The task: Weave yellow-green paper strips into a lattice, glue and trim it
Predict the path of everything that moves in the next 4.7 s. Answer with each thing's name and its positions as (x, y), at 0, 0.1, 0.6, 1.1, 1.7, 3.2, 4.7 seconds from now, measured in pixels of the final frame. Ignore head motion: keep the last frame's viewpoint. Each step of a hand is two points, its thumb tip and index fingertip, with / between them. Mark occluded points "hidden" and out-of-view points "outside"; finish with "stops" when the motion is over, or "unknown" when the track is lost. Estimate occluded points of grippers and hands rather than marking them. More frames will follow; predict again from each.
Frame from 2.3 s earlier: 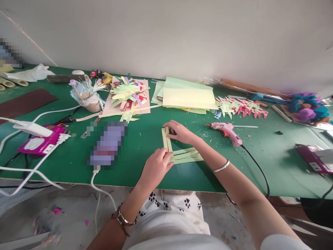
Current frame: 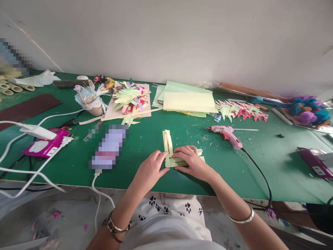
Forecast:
left hand: (168, 166)/(170, 156) (167, 167)/(168, 157) (166, 167)/(169, 160) (167, 168)/(169, 160) (167, 167)/(169, 162) (170, 165)/(169, 167) (170, 165)/(169, 161)

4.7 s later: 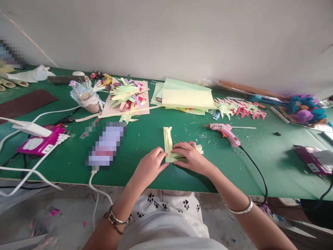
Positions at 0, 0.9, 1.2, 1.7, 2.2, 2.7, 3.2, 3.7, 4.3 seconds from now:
left hand: (167, 162)/(167, 158) (167, 162)/(168, 157) (167, 162)/(168, 156) (167, 163)/(168, 156) (167, 162)/(169, 150) (167, 162)/(169, 151) (167, 161)/(170, 154) stops
right hand: (174, 162)/(171, 154) (171, 137)/(167, 133) (165, 136)/(165, 129) (170, 136)/(169, 129) (169, 141)/(174, 144) (171, 140)/(175, 142) (171, 136)/(173, 137) (171, 131)/(172, 133) (177, 125)/(173, 122)

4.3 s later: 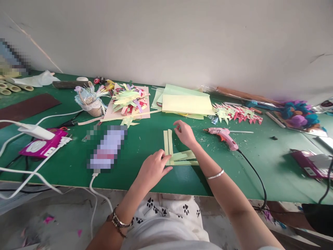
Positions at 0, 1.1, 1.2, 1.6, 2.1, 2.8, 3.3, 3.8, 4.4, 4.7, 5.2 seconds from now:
left hand: (170, 167)/(170, 158) (168, 164)/(170, 159) (168, 164)/(169, 161) (166, 165)/(168, 163) (166, 165)/(168, 163) (167, 163)/(169, 161) (159, 158)/(163, 151) (110, 139)/(114, 127) (168, 166)/(169, 152) (168, 165)/(170, 155) (170, 167)/(169, 158)
right hand: (177, 129)/(174, 126) (173, 166)/(168, 158) (172, 165)/(168, 157) (173, 145)/(167, 145) (170, 137)/(167, 133) (168, 134)/(168, 134) (168, 133)/(169, 133) (175, 129)/(174, 126) (174, 167)/(172, 157) (174, 166)/(172, 159) (174, 166)/(172, 156)

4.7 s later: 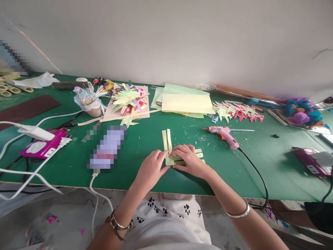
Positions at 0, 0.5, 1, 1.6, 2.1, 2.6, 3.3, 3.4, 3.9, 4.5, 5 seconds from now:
left hand: (168, 164)/(169, 154) (170, 166)/(169, 157) (167, 161)/(170, 149) (167, 161)/(173, 152) (167, 161)/(173, 151) (167, 161)/(173, 151) (168, 162)/(170, 149) (169, 163)/(170, 153) (168, 164)/(168, 155) (166, 164)/(170, 162) (167, 170)/(169, 164)
right hand: (174, 165)/(172, 158) (174, 165)/(172, 155) (180, 155)/(177, 152) (178, 155)/(178, 155) (182, 154)/(177, 157) (181, 153)/(175, 153) (181, 154)/(174, 155) stops

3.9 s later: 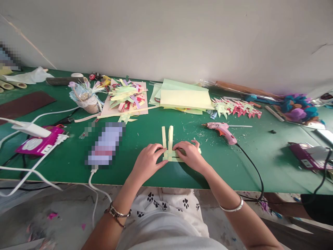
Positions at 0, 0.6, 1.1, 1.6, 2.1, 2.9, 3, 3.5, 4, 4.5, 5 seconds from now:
left hand: (167, 159)/(167, 151) (164, 159)/(168, 158) (166, 166)/(167, 159) (168, 160)/(165, 159) (167, 160)/(167, 157) (166, 160)/(166, 158) (166, 161)/(167, 158) (166, 161)/(167, 159) (165, 160)/(167, 159) (165, 161)/(167, 159) (165, 160)/(169, 156)
right hand: (180, 150)/(174, 152) (179, 150)/(174, 152) (179, 149)/(174, 152) (179, 149)/(174, 152) (170, 161)/(169, 157) (172, 161)/(171, 161) (173, 160)/(171, 157) (171, 161)/(170, 157) (172, 161)/(169, 154) (173, 161)/(169, 156) (174, 160)/(168, 155)

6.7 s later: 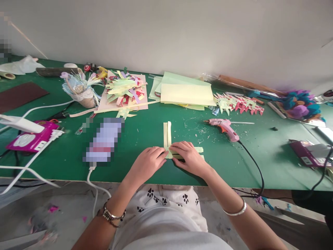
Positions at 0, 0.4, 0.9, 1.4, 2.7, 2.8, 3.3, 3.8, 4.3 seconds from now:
right hand: (175, 157)/(169, 152) (174, 158)/(168, 151) (171, 158)/(168, 151) (172, 157)/(170, 153) (172, 158)/(169, 153) (172, 158)/(169, 153) (172, 158)/(170, 156) (179, 154)/(176, 155) (184, 153)/(181, 159)

